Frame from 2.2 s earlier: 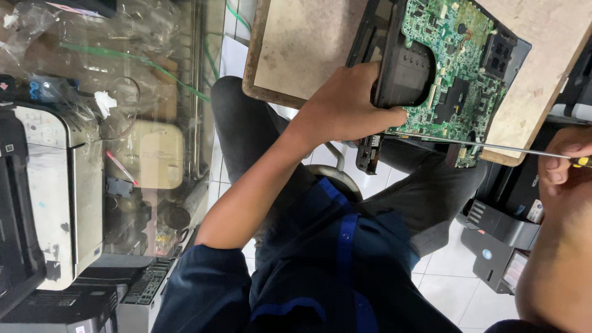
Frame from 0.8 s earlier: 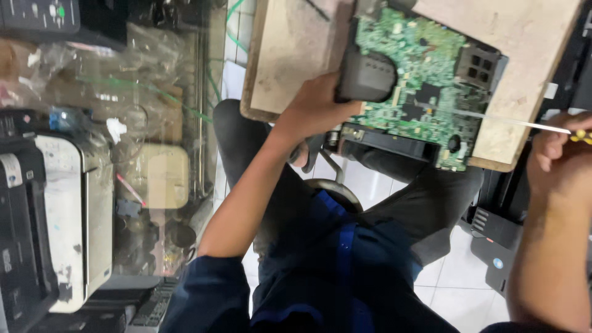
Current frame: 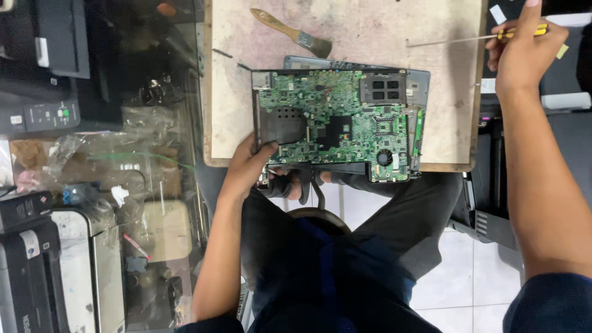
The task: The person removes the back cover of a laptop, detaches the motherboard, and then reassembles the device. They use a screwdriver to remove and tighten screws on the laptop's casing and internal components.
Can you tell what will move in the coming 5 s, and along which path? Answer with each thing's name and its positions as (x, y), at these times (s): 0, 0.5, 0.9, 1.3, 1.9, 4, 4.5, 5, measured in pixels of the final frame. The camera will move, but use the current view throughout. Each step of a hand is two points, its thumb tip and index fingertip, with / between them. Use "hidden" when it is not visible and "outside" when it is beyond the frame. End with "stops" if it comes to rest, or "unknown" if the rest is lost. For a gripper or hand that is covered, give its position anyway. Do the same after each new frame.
black laptop base with green motherboard: (333, 125) (307, 127) (260, 155) (229, 160) (211, 165) (375, 63) (454, 36) (477, 57)
long yellow-handled screwdriver: (490, 37) (532, 52) (447, 110) (432, 113) (344, 102) (506, 61) (543, 153) (576, 110)
gray laptop top case: (388, 111) (388, 111) (363, 119) (361, 121) (355, 121) (349, 139) stops
left hand: (274, 144)/(278, 133) (248, 149)/(249, 159) (200, 191)/(210, 200) (173, 210)/(187, 209) (159, 228)/(170, 235) (357, 113)/(331, 110) (426, 131)/(420, 115) (523, 203)/(513, 158)
right hand: outside/(503, 36) (516, 24)/(503, 58) (416, 110)/(434, 120) (399, 118)/(429, 106) (331, 106)/(338, 99) (483, 33)/(491, 64) (412, 78)/(444, 98) outside/(574, 88)

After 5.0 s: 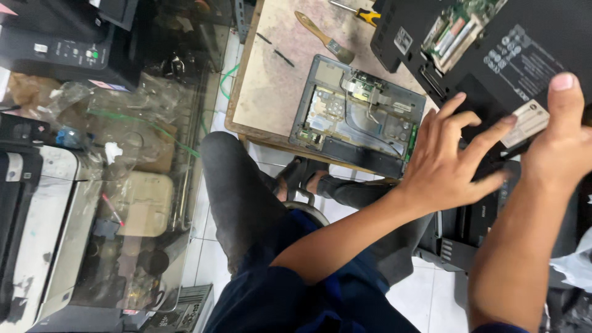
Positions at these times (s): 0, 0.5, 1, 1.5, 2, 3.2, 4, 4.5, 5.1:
black laptop base with green motherboard: (481, 60) (430, 99) (374, 114) (365, 117) (363, 118) (359, 120) (356, 118) (360, 127) (344, 148)
long yellow-handled screwdriver: (543, 108) (553, 108) (448, 118) (431, 126) hidden (427, 168) (397, 204) (397, 204) (399, 211)
left hand: (504, 171)/(504, 123) (361, 52)/(361, 33) (334, 82)/(304, 71) (331, 87)/(306, 74) (334, 99)/(312, 68) (410, 187)/(397, 185) (325, 149)/(330, 162) (308, 144)/(299, 162) (290, 173)/(283, 171)
right hand: (561, 80)/(542, 93) (523, 87)/(526, 89) (429, 105)/(431, 112) (418, 111)/(417, 130) (413, 112)/(421, 133) (419, 152)/(414, 164) (409, 168)/(392, 181) (410, 174)/(400, 186) (398, 190)/(399, 196)

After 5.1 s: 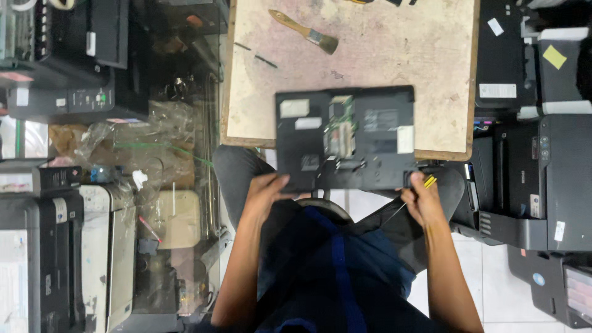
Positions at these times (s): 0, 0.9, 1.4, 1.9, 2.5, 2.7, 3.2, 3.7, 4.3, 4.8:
black laptop base with green motherboard: (346, 139) (326, 115) (330, 100) stops
long yellow-handled screwdriver: (416, 194) (393, 174) (400, 154) (436, 64) (421, 56) (412, 56) (389, 113) (362, 122) (439, 180) (447, 182)
left hand: (292, 176)/(287, 174) (285, 131)/(274, 150) (305, 120)/(280, 105) (369, 117)/(366, 84) (371, 115)/(367, 82) (371, 115)/(366, 82) (370, 131)/(369, 117) (317, 137)/(310, 135) (296, 159)/(295, 154) (299, 161)/(296, 155)
right hand: (411, 172)/(414, 179) (391, 151)/(377, 168) (385, 141)/(384, 162) (422, 61)/(419, 50) (416, 60)/(410, 54) (419, 63)/(417, 54) (369, 122)/(371, 128) (347, 122)/(342, 126) (464, 189)/(454, 183) (477, 195)/(463, 189)

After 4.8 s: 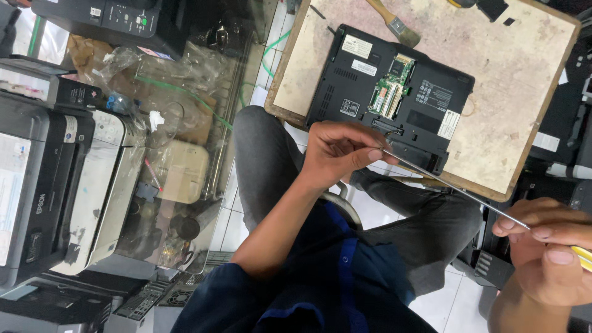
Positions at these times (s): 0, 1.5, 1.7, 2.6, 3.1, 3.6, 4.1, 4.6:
long yellow-handled screwdriver: (523, 225) (361, 207) (354, 204) (392, 162) (412, 141) (464, 131) (477, 118) (463, 108)
left hand: (379, 157)/(378, 150) (352, 207)/(344, 202) (357, 193)/(353, 191) (383, 92)/(380, 91) (403, 81)/(406, 76) (368, 83)/(380, 63) stops
right hand: (558, 249)/(539, 237) (376, 193)/(369, 189) (362, 186)/(355, 191) (402, 159)/(394, 167) (425, 147)/(417, 158) (483, 129)/(483, 138) (488, 108)/(497, 117) (463, 102)/(478, 105)

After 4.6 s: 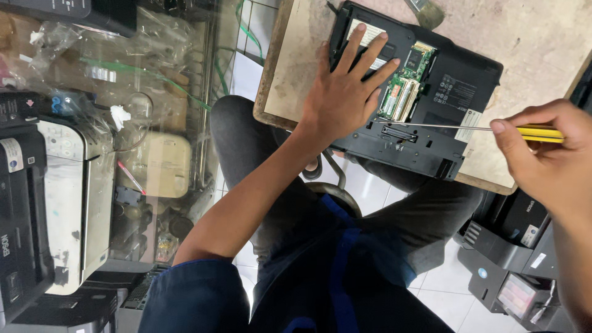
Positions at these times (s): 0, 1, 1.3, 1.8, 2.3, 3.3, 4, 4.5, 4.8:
long yellow-handled screwdriver: (495, 130) (490, 154) (487, 159) (527, 167) (551, 196) (551, 211) outside outside (579, 207)
left hand: (380, 89)/(398, 60) (380, 87)/(389, 69) (379, 86)/(389, 69) (386, 91)/(392, 70) (387, 103)/(396, 69) (444, 161)/(460, 135) (436, 150)/(449, 124) (439, 159)/(450, 127) (437, 160)/(445, 137)
right hand: (496, 123)/(513, 128) (498, 147)/(504, 162) (493, 150)/(497, 168) (539, 158)/(563, 165) (568, 192)/(572, 200) (569, 211)/(568, 218) outside outside (582, 199)/outside

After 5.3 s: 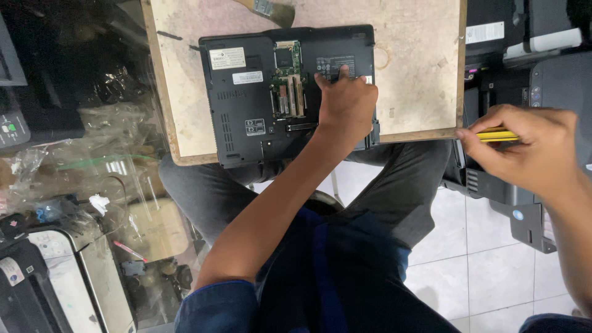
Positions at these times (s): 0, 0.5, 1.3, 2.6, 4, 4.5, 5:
long yellow-handled screwdriver: (464, 138) (450, 137) (407, 156) (418, 146) (425, 142) (420, 153) (417, 158)
left hand: (352, 115)/(363, 107) (353, 113)/(364, 104) (384, 89)/(394, 83) (358, 100)/(378, 95) stops
right hand: (457, 132)/(473, 136) (445, 134)/(459, 140) (413, 163)/(417, 152) (424, 152)/(435, 142) (431, 159)/(436, 132) (427, 158)/(445, 153) (413, 165)/(438, 154)

